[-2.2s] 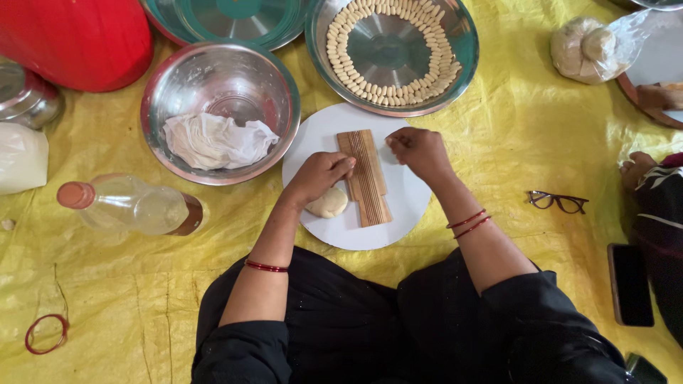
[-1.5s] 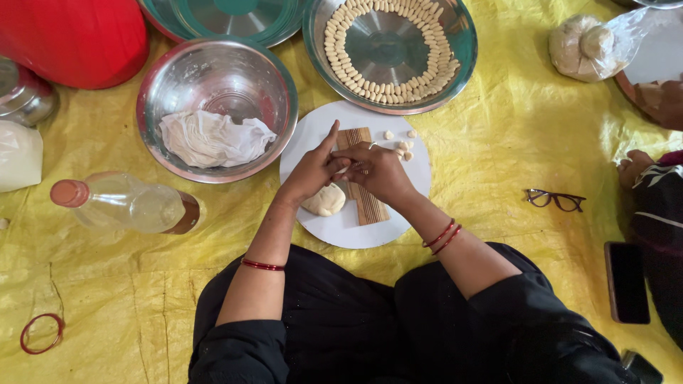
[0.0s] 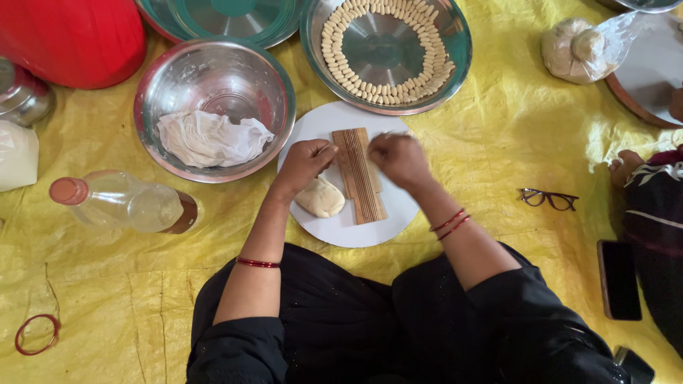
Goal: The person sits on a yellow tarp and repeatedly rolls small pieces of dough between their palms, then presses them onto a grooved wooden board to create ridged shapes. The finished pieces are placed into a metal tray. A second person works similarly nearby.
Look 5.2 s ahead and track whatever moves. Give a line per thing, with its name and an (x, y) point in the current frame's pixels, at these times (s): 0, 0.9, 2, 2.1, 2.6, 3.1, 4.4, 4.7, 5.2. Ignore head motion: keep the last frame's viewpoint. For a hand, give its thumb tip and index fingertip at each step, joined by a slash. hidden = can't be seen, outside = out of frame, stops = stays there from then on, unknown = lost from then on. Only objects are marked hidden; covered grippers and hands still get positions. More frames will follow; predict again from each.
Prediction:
short dough strip: hidden hidden hidden hidden (348, 173) (337, 158) hidden hidden (331, 148)
left hand: (337, 150)/(331, 166) (349, 160)/(344, 120) (342, 161)/(336, 176) (344, 164)/(336, 179) (346, 173)/(339, 186) (340, 157)/(343, 166) (341, 158)/(340, 171) (342, 166)/(341, 176) (330, 139)/(332, 152)
right hand: (372, 153)/(372, 151) (347, 179)/(339, 155) (346, 172)/(342, 163) (349, 170)/(347, 163) (359, 177)/(359, 175) (400, 136)/(411, 141) (350, 167)/(337, 156) (352, 170)/(349, 166) (412, 135)/(409, 136)

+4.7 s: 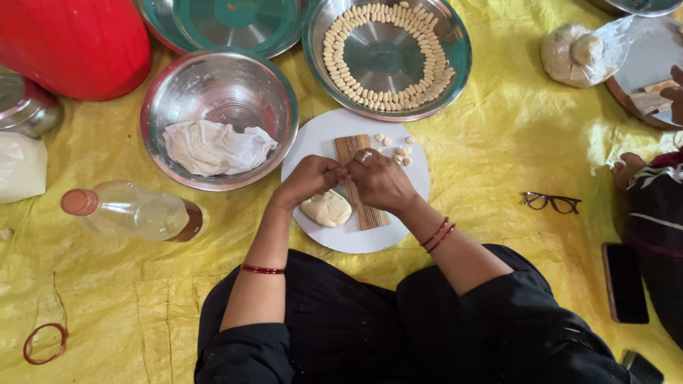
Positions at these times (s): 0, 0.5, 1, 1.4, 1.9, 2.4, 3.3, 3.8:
short dough strip: hidden (331, 154) (342, 155) (342, 161) (340, 167) (340, 174) (341, 168) hidden
left hand: (342, 172)/(341, 182) (329, 146)/(332, 159) (344, 155)/(349, 129) (348, 170)/(337, 124) (348, 167)/(351, 165) (345, 181)/(345, 178) (345, 167)/(339, 132) (345, 173)/(337, 134)
right hand: (352, 176)/(348, 172) (411, 140)/(408, 141) (395, 138)/(400, 135) (349, 175)/(341, 162) (352, 166)/(346, 161) (357, 175)/(358, 176) (404, 140)/(399, 137) (341, 185)/(334, 167)

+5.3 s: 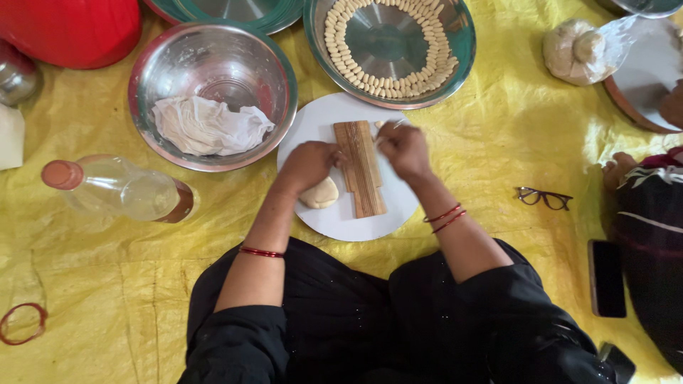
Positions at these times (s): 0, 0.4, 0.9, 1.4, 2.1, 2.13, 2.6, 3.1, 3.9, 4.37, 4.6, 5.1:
small dough piece: hidden hidden hidden hidden hidden hidden (335, 151) (388, 197) (381, 201) hidden hidden hidden
left hand: (338, 157)/(341, 159) (341, 140)/(335, 158) (340, 136)/(341, 120) (344, 154)/(340, 156) (325, 154)/(337, 154) (324, 149)/(334, 149) (313, 110)/(338, 93) (284, 117)/(329, 96) (270, 116)/(319, 92) (322, 135)/(372, 117) (322, 136)/(347, 110) (280, 136)/(332, 101)
right hand: (382, 142)/(378, 141) (408, 133)/(414, 132) (338, 172)/(335, 161) (352, 153)/(348, 146) (357, 151)/(363, 158) (367, 142)/(373, 153) (356, 147)/(356, 139) (365, 121)/(367, 94) (390, 207)/(384, 194) (346, 166)/(346, 145) (328, 151)/(337, 106) (283, 218)/(282, 150)

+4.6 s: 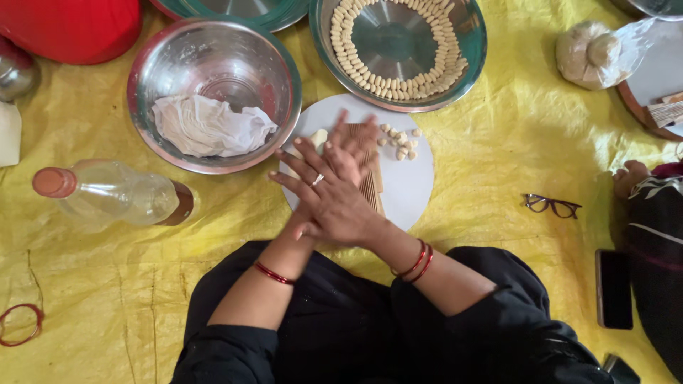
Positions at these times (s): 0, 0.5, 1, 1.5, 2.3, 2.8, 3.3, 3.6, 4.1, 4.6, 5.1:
grooved wooden board: (369, 176) (369, 176) (369, 176) (369, 176) (369, 176) (361, 185) (370, 197) (373, 199) stops
small dough piece: hidden hidden hidden hidden (329, 186) (366, 160) (363, 170) (365, 163) (364, 149) (366, 116) (366, 116)
left hand: (320, 139)/(345, 111) (276, 138)/(330, 103) (305, 126)/(360, 106) (317, 139)/(371, 130) (289, 134)/(342, 113) (357, 212)/(357, 202) (353, 208)/(357, 193) (355, 214)/(357, 211) (360, 219)/(361, 215) (368, 179)/(365, 164) (309, 126)/(335, 119)
right hand: (326, 153)/(335, 107) (278, 223)/(278, 153) (314, 199)/(315, 137) (290, 186)/(307, 122) (334, 192)/(337, 177) (367, 169)/(370, 157) (360, 173)/(367, 147) (359, 162)/(368, 133) (368, 155)/(374, 133) (384, 139)/(383, 133) (392, 139)/(381, 128)

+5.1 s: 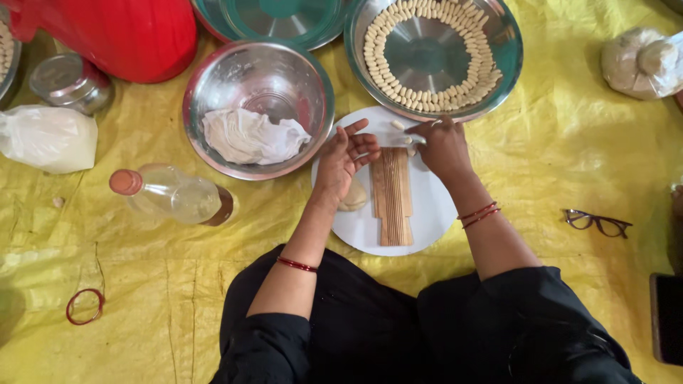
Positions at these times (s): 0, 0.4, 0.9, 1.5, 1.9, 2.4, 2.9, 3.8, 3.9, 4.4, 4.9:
small dough piece: hidden hidden hidden hidden (352, 167) (372, 129) (370, 163) (359, 138) (358, 135) (352, 120) (352, 120)
left hand: (338, 132)/(364, 126) (316, 123)/(349, 110) (356, 143)/(360, 112) (323, 154)/(381, 137) (319, 133)/(372, 124) (331, 121)/(346, 108) (382, 204)/(373, 137) (388, 209)/(375, 136) (387, 210)/(376, 138) (386, 214)/(377, 141) (386, 189)/(371, 136)
right hand: (419, 145)/(409, 135) (380, 150)/(372, 140) (318, 162)/(335, 97) (306, 221)/(298, 157) (358, 135)/(330, 126) (379, 159)/(381, 143) (384, 176)/(391, 161) (387, 159)/(390, 144) (389, 155)/(392, 140) (401, 132)/(404, 124) (412, 164)/(412, 147)

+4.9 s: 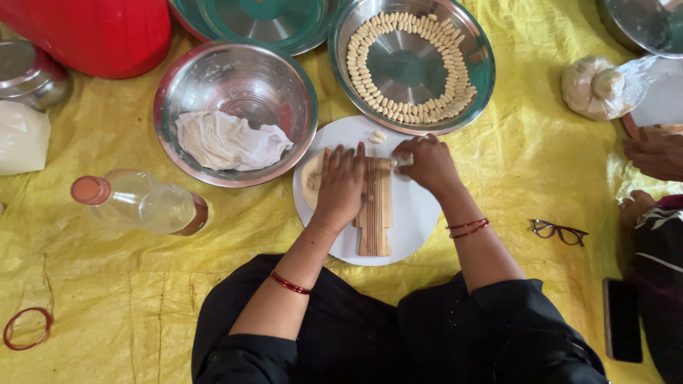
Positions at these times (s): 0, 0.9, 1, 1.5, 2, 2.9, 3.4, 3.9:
grooved wooden board: (375, 206) (377, 228) (377, 228) (377, 228) (377, 228) (377, 207) stops
small dough piece: (397, 162) hidden hidden hidden (335, 191) (378, 184) (377, 171) (379, 161)
left hand: (371, 197)/(359, 143) (332, 145)/(378, 136) (349, 155)/(370, 134) (327, 155)/(382, 159) (297, 146)/(359, 128) (369, 212)/(371, 145) (368, 216)/(368, 141) (368, 216)/(367, 138)
right hand: (397, 172)/(398, 155) (319, 190)/(336, 128) (319, 189)/(337, 125) (292, 228)/(291, 156) (341, 178)/(341, 160) (376, 187)/(380, 177) (373, 172)/(381, 157) (378, 167)/(389, 146)

